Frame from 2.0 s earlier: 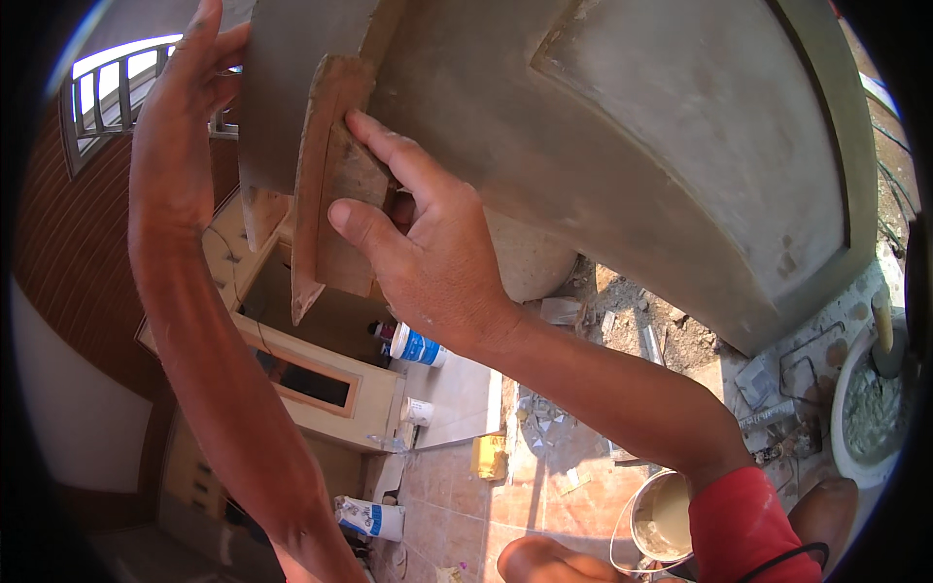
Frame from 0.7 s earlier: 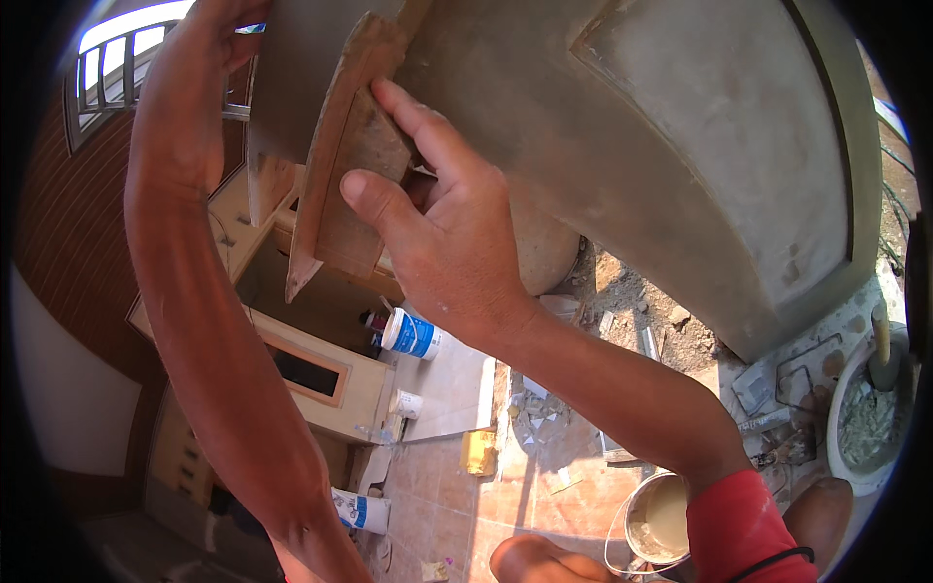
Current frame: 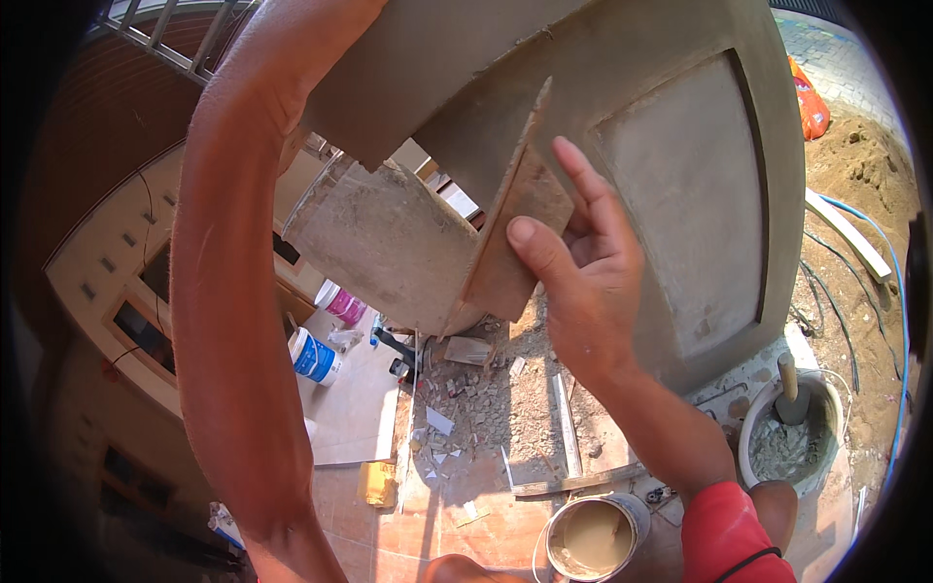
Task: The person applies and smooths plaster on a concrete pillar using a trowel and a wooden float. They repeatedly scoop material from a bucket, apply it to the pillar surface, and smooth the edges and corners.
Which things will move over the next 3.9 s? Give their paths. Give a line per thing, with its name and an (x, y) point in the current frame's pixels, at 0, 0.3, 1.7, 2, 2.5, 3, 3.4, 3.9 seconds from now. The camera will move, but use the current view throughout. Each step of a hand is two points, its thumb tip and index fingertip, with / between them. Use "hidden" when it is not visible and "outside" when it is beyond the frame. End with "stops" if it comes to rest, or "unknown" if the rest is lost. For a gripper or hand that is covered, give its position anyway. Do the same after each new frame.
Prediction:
wooden plastering float: (510, 219) (676, 99) (687, 64) (598, 52) (519, 178) (504, 98) (534, 167) (367, 250)
left hand: outside outside outside/(408, 18) outside/(406, 13) outside/(405, 0) outside outside outside
right hand: (528, 203)/(555, 134) (685, 111)/(678, 49) (727, 49)/(724, 19) (632, 41)/(639, 19) (531, 169)/(557, 120) (528, 88)/(554, 52) (544, 154)/(559, 108) (384, 249)/(411, 190)

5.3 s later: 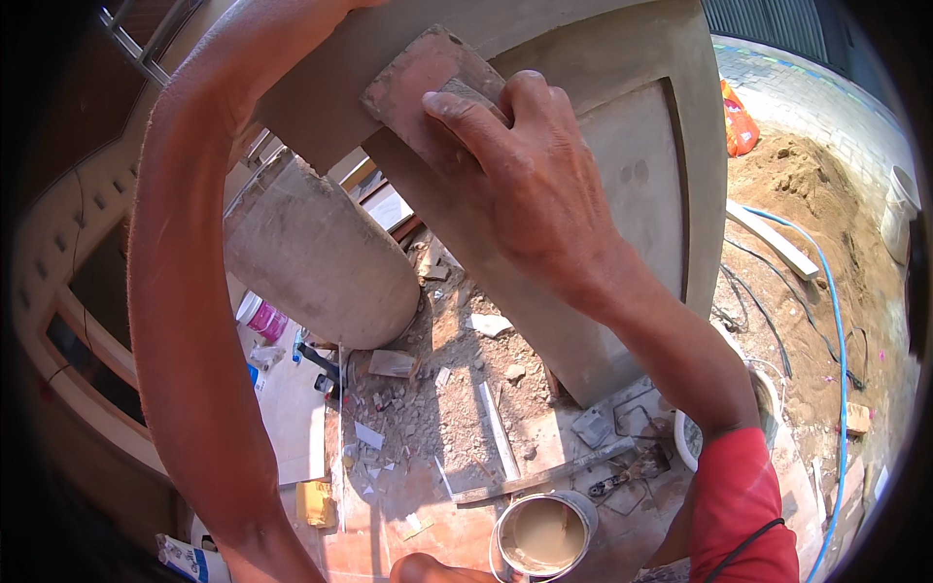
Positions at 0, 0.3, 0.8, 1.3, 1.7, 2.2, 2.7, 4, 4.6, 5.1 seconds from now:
wooden plastering float: (445, 114) (663, 61) (408, 122) (594, 138) (479, 102) (507, 132) (320, 291) (627, 104) (617, 91) (439, 108)
left hand: outside outside/(364, 6) outside/(374, 3) outside outside/(375, 6) outside/(378, 15) outside/(384, 17) (355, 6)/(370, 9) (360, 14)/(374, 10) (350, 8)/(375, 4)
right hand: (491, 147)/(462, 92) (672, 48)/(664, 5) (432, 170)/(416, 117) (615, 121)/(627, 85) (507, 84)/(524, 59) (521, 118)/(539, 86) (335, 268)/(363, 220) (662, 92)/(657, 55) (634, 96)/(623, 43) (477, 145)/(441, 91)

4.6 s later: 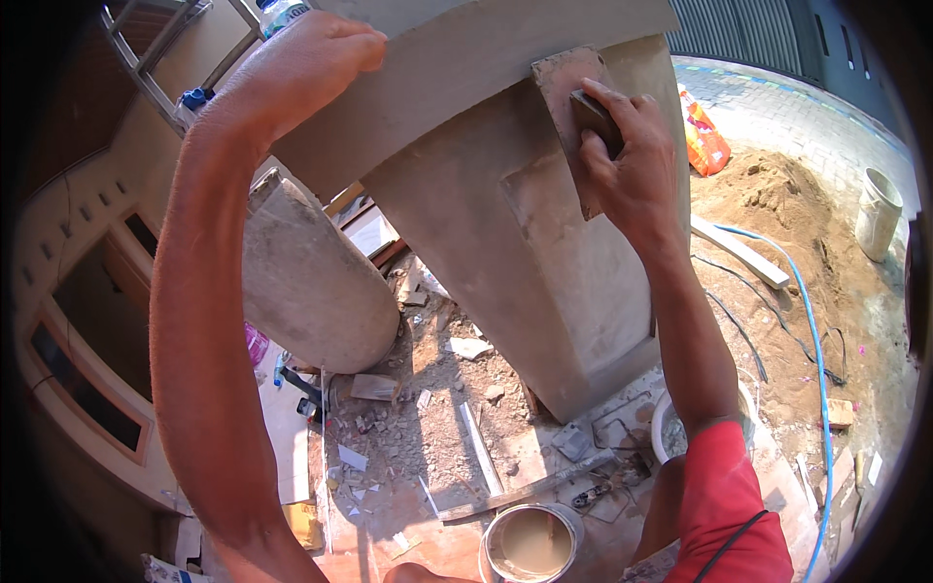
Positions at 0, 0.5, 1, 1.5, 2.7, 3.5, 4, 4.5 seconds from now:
wooden plastering float: (583, 128) (428, 147) (569, 135) (357, 236) (615, 77) (678, 74) (516, 103) (658, 59)
left hand: (362, 58)/(372, 52) (355, 54)/(374, 47) (352, 62)/(373, 50) (349, 58)/(370, 36) (343, 62)/(372, 31) (306, 74)/(356, 32) (316, 69)/(355, 35) (319, 65)/(355, 33)
right hand: (597, 133)/(589, 85) (459, 180)/(430, 132) (593, 120)/(596, 92) (372, 218)/(393, 178) (628, 80)/(607, 40) (674, 56)/(666, 23) (531, 111)/(527, 69) (662, 43)/(656, 16)

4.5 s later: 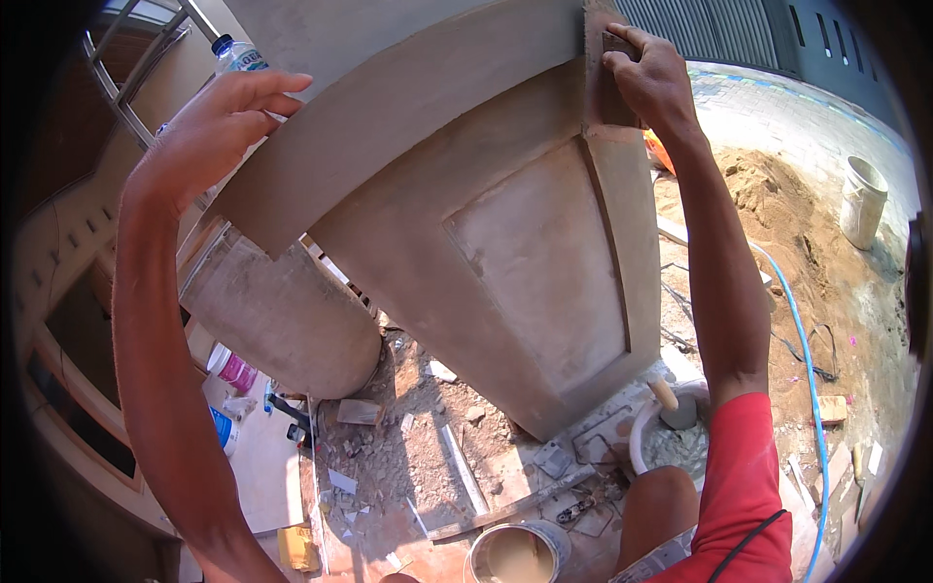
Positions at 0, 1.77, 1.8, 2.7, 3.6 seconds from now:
wooden plastering float: (609, 73) (444, 174) (430, 175) (367, 249) (458, 236)
left hand: (262, 123)/(297, 83) (228, 121)/(278, 72) (229, 121)/(279, 72) (300, 117)/(306, 89) (286, 124)/(304, 90)
right hand: (611, 56)/(607, 26) (493, 134)/(489, 106) (482, 134)/(480, 106) (394, 225)/(410, 180) (460, 246)/(455, 191)

